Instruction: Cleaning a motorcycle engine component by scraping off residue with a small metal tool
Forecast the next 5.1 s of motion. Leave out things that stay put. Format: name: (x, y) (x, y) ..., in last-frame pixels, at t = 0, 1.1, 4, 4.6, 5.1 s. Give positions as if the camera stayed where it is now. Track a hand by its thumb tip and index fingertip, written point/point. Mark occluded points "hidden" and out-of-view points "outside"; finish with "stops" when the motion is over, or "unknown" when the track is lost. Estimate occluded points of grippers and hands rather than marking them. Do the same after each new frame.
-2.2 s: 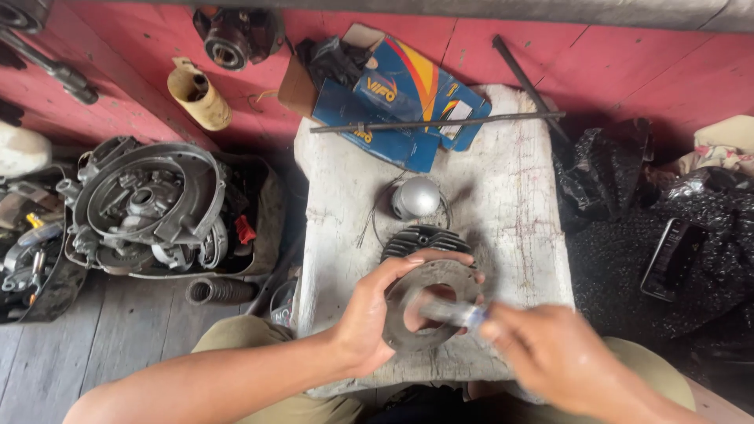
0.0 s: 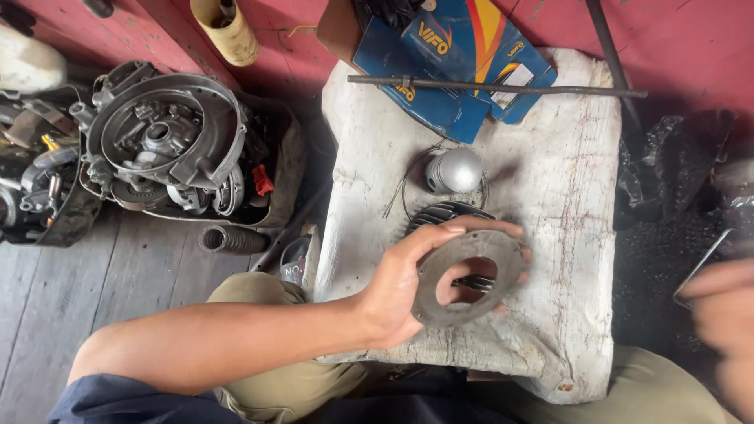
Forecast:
flat metal ring plate: (468, 280) (467, 303) (472, 286) (471, 283) (464, 279)
clear and blue toothbrush: hidden (471, 331) hidden hidden (572, 287)
left hand: (461, 231)/(518, 234) (465, 252)/(520, 257) (470, 239)/(524, 242) (467, 238)/(524, 240) (457, 233)/(509, 229)
right hand: (738, 280)/(679, 288) (508, 346)/(519, 366) unknown

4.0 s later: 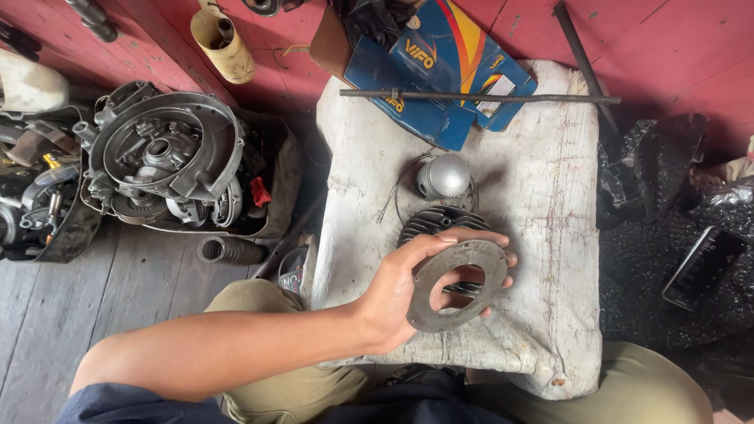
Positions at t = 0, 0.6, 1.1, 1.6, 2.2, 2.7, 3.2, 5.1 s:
flat metal ring plate: (457, 286) (456, 283) (449, 280) (443, 288) (451, 295) (449, 294) (449, 294) (441, 269)
clear and blue toothbrush: hidden hidden (556, 286) (457, 326) (459, 325) (494, 287) (480, 306) hidden
left hand: (453, 241)/(505, 242) (450, 239)/(505, 241) (442, 236)/(490, 231) (439, 242)/(491, 244) (441, 248)/(496, 248) (446, 249)/(500, 250) (446, 251)/(500, 252) (425, 225)/(481, 219)

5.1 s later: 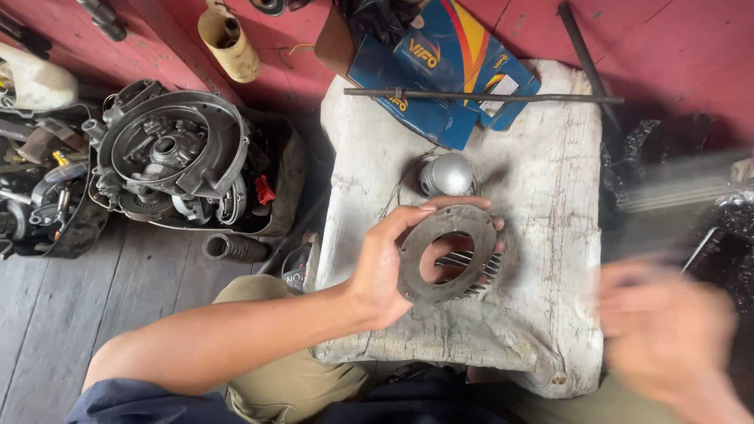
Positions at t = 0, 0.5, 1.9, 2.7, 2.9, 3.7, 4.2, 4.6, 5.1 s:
flat metal ring plate: (447, 254) (451, 261) (447, 261) (446, 260) (434, 245) (423, 230) (424, 234) (421, 237) (411, 233)
clear and blue toothbrush: hidden hidden hidden (482, 287) (502, 286) (476, 303) (467, 309) (503, 262) (508, 287)
left hand: (431, 212)/(486, 206) (436, 216)/(493, 215) (432, 217)/(489, 214) (431, 215)/(487, 210) (412, 202)/(468, 191) (378, 178)/(440, 168) (386, 182)/(446, 172) (389, 183)/(445, 174) (368, 177)/(437, 163)
right hand: (621, 302)/(608, 300) (611, 297)/(584, 289) (689, 298)/(678, 263) (522, 300)/(543, 344) (547, 307)/(563, 350) (509, 309)/(540, 352) (505, 320)/(538, 351) (544, 282)/(591, 318) (547, 295)/(581, 328)

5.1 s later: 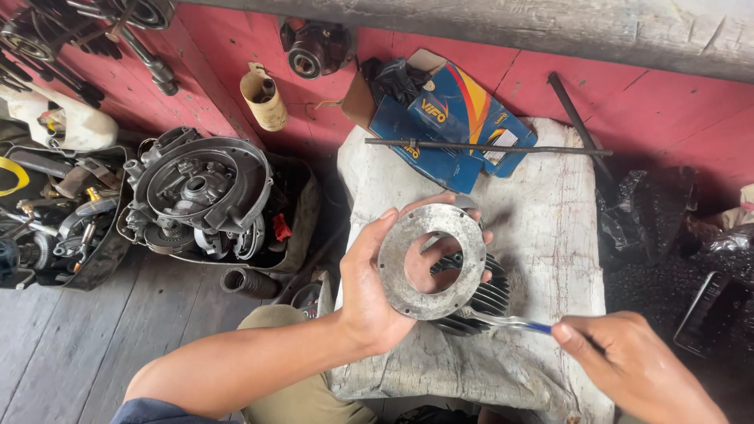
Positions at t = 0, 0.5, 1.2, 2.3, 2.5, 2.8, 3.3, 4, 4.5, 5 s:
flat metal ring plate: (431, 261) (469, 286) (481, 294) (488, 304) (488, 304) (489, 305) (491, 309) (492, 316) stops
clear and blue toothbrush: (516, 323) (537, 266) (491, 317) (486, 337) (515, 309) (510, 316) (483, 346) (510, 311) (490, 339) (484, 341)
left hand: (396, 212)/(453, 202) (449, 230)/(508, 231) (478, 242)/(523, 249) (485, 262)/(530, 266) (487, 262)/(532, 266) (487, 264)/(533, 270) (491, 272)/(536, 273) (491, 273)/(535, 278) (490, 274)/(540, 281) (489, 271)/(536, 274)
right hand: (554, 331)/(589, 364) (577, 294)/(553, 269) (514, 329)/(548, 359) (515, 344)/(517, 352) (547, 318)/(555, 342) (545, 326)/(553, 345) (518, 355)/(524, 361) (546, 327)/(555, 346) (513, 351)/(521, 355) (511, 351)/(514, 361)

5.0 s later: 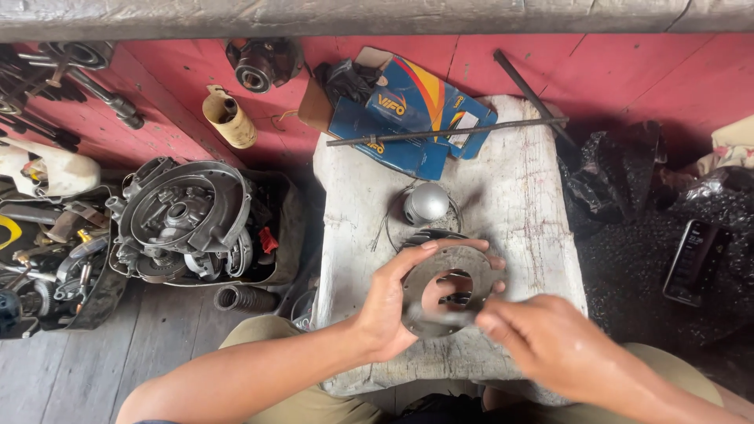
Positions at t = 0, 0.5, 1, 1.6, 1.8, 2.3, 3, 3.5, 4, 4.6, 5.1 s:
flat metal ring plate: (448, 291) (443, 294) (440, 292) (437, 287) (439, 288) (441, 286) (435, 281) (433, 282) (439, 285) stops
clear and blue toothbrush: (457, 318) (488, 270) (460, 317) (463, 308) (492, 262) (462, 315) (483, 273) (503, 258) (466, 299) (466, 296) (458, 314)
left hand: (437, 249)/(485, 246) (434, 245)/(486, 247) (435, 246)/(483, 247) (433, 239)/(479, 240) (434, 238)/(483, 243) (435, 240)/(483, 241) (429, 233)/(478, 235) (426, 235)/(473, 235) (431, 240)/(480, 240) stops
right hand: (481, 323)/(488, 333) (516, 282)/(530, 309) (479, 321)/(504, 336) (483, 314)/(507, 331) (517, 273)/(530, 302) (482, 319)/(502, 331) (507, 282)/(525, 308) (528, 268)/(545, 300) (490, 304)/(503, 324) (491, 301)/(506, 322) (479, 319)/(494, 327)

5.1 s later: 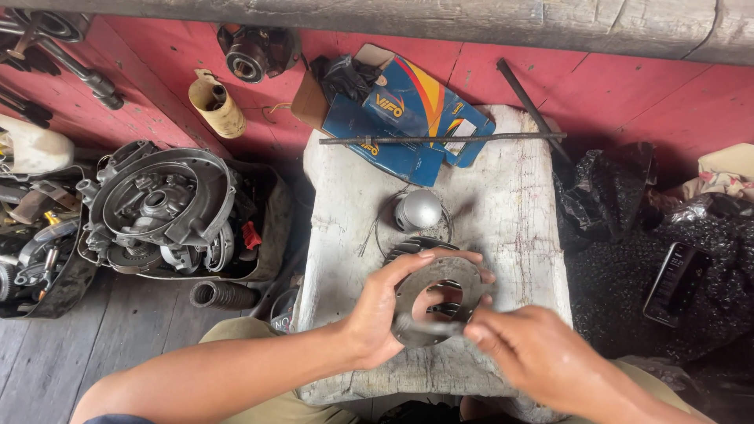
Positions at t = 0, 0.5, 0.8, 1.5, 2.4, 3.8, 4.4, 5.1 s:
flat metal ring plate: (437, 302) (435, 302) (434, 301) (434, 303) (432, 302) (402, 267) (402, 267) (428, 304)
clear and blue toothbrush: (448, 329) (447, 327) (453, 316) (442, 334) (469, 296) (476, 281) (470, 286) (482, 283)
left hand: (432, 256)/(478, 260) (427, 257)/(477, 261) (430, 256)/(479, 259) (428, 256)/(475, 260) (425, 255)/(476, 259) (377, 222)/(429, 209) (373, 224)/(425, 211) (430, 254)/(475, 258)
right hand: (469, 336)/(483, 345) (471, 333)/(478, 339) (481, 324)/(488, 340) (468, 341)/(481, 350) (496, 308)/(510, 332) (504, 297)/(528, 323) (499, 301)/(525, 327) (508, 296)/(525, 325)

